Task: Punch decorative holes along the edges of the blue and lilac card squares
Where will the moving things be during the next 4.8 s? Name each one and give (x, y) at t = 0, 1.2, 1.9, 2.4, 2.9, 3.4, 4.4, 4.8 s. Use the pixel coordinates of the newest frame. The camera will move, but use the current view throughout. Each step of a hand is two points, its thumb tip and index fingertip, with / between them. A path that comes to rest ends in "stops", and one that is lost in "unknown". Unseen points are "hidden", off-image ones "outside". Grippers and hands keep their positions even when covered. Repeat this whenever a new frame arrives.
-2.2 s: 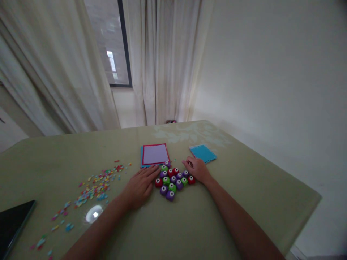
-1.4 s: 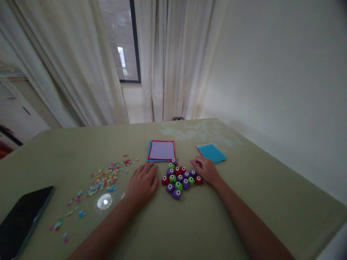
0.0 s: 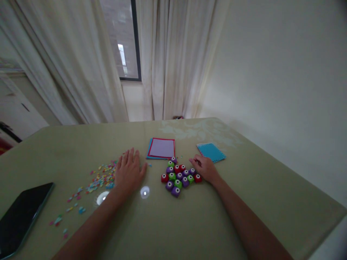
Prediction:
lilac card square: (162, 148) (161, 151) (139, 145) (144, 235) (144, 223) (143, 210) (135, 213) (136, 213)
purple craft punch: (176, 192) (176, 192) (176, 192) (176, 192) (176, 192) (176, 192) (174, 192) (169, 197)
left hand: (148, 164)/(142, 152) (152, 163)/(154, 159) (134, 155)/(140, 158) (120, 212)/(124, 213) (112, 227)/(117, 220) (122, 216)/(123, 224) (117, 215)/(117, 219) (117, 217)/(118, 218)
right hand: (190, 159)/(196, 167) (190, 159)/(195, 167) (197, 157)/(197, 162) (173, 234)/(155, 221) (154, 218)/(150, 219) (156, 206)/(168, 216) (172, 188)/(173, 190) (168, 195)/(168, 195)

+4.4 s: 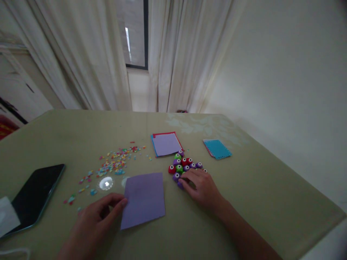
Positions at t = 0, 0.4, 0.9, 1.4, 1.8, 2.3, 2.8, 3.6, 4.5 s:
purple craft punch: (181, 183) (176, 187) (174, 190) (174, 191) (174, 192) stops
right hand: (180, 179)/(180, 181) (176, 185)/(176, 186) (175, 188)/(173, 182) (173, 193)/(169, 186) (171, 198)/(168, 191) (171, 200)/(167, 191) stops

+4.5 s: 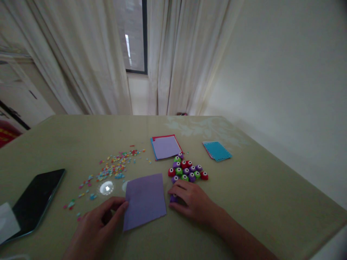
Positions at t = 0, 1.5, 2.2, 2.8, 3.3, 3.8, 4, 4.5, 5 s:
lilac card square: (145, 201) (145, 201) (139, 193) (132, 188) (137, 197) (139, 240) (155, 246) (170, 247) (170, 247)
purple craft punch: (173, 198) (173, 198) (175, 197) (171, 198) (175, 188) (176, 189) (176, 189) (176, 189) hidden
left hand: (130, 203)/(129, 205) (129, 204)/(128, 206) (124, 202)/(119, 205) (120, 197)/(114, 205) (121, 198)/(118, 192) (127, 217)/(131, 193) (141, 229)/(147, 205) (180, 198)/(181, 170) (190, 181)/(185, 155)
right hand: (170, 205)/(168, 196) (170, 206)/(168, 196) (175, 205)/(166, 190) (167, 205)/(164, 197) (173, 194)/(170, 182) (190, 169)/(191, 157) (194, 164)/(193, 157) (192, 152)/(183, 150) (188, 158)/(180, 152)

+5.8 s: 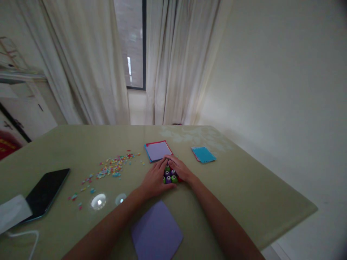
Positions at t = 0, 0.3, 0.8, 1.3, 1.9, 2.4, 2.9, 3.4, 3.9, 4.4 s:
lilac card square: (157, 233) (157, 233) (157, 233) (157, 233) (156, 232) (151, 214) (151, 211) (152, 200) (153, 212) (149, 201)
red craft punch: hidden hidden hidden hidden (135, 173) (138, 180) (142, 188) (154, 202) (168, 177) (171, 173)
bunch of colourful craft punches: (170, 174) (167, 177) (143, 182) (121, 175) (123, 172) (120, 170) stops
left hand: (174, 185)/(170, 160) (172, 187)/(169, 164) (148, 189)/(147, 169) (127, 181)/(121, 165) (138, 174)/(137, 162) (128, 186)/(140, 180) (140, 192)/(143, 185) (146, 206)/(153, 198) (147, 203)/(141, 191) (144, 190)/(139, 181)
right hand: (168, 161)/(163, 156) (166, 163)/(161, 159) (140, 169)/(137, 163) (124, 157)/(119, 158) (155, 219)/(150, 191) (150, 205)/(152, 190) (148, 201)/(150, 190) (145, 213)/(157, 212) (167, 173)/(164, 185) (173, 167)/(168, 179)

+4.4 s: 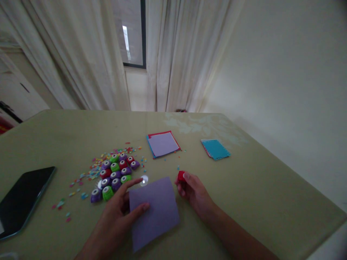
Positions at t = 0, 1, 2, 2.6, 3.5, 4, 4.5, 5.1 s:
lilac card square: (155, 212) (153, 210) (141, 193) (148, 194) (147, 200) (147, 197) stops
red craft punch: (181, 177) (175, 189) (174, 191) (178, 185) (176, 188) (177, 187) (177, 187) (176, 192)
left hand: (148, 200)/(142, 183) (146, 197)/(145, 205) (136, 189)/(132, 203) (142, 197)/(145, 210) (144, 202)/(136, 223) (144, 201)/(135, 223) (144, 202)/(135, 223) (143, 200)/(139, 187)
right hand: (184, 172)/(177, 183) (173, 189)/(173, 198) (171, 196)/(177, 199) (176, 188)/(176, 193) (173, 194)/(178, 197) (175, 191)/(178, 196) (175, 190)/(177, 196) (174, 192)/(177, 201)

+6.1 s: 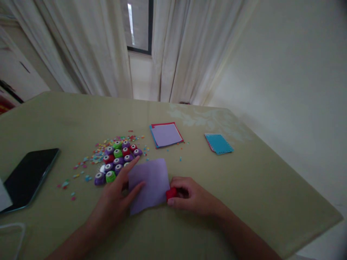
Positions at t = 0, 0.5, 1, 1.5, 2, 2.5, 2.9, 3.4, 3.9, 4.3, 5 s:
red craft punch: (171, 194) (166, 193) (166, 194) (166, 195) (166, 195) (167, 195) (166, 196) (166, 195) (168, 195) (168, 195) (184, 176)
left hand: (144, 181)/(136, 159) (145, 187)/(150, 172) (150, 202)/(158, 183) (150, 202)/(158, 182) (150, 201)/(159, 182) stops
right hand: (166, 205)/(175, 203) (163, 195)/(166, 187) (165, 195)/(166, 192) (166, 196)/(167, 193) (166, 196)/(167, 193) (165, 193)/(168, 188) (160, 198)/(172, 191) (162, 199)/(176, 190) (162, 197)/(179, 191) (163, 198)/(179, 192) (183, 175)/(194, 174)

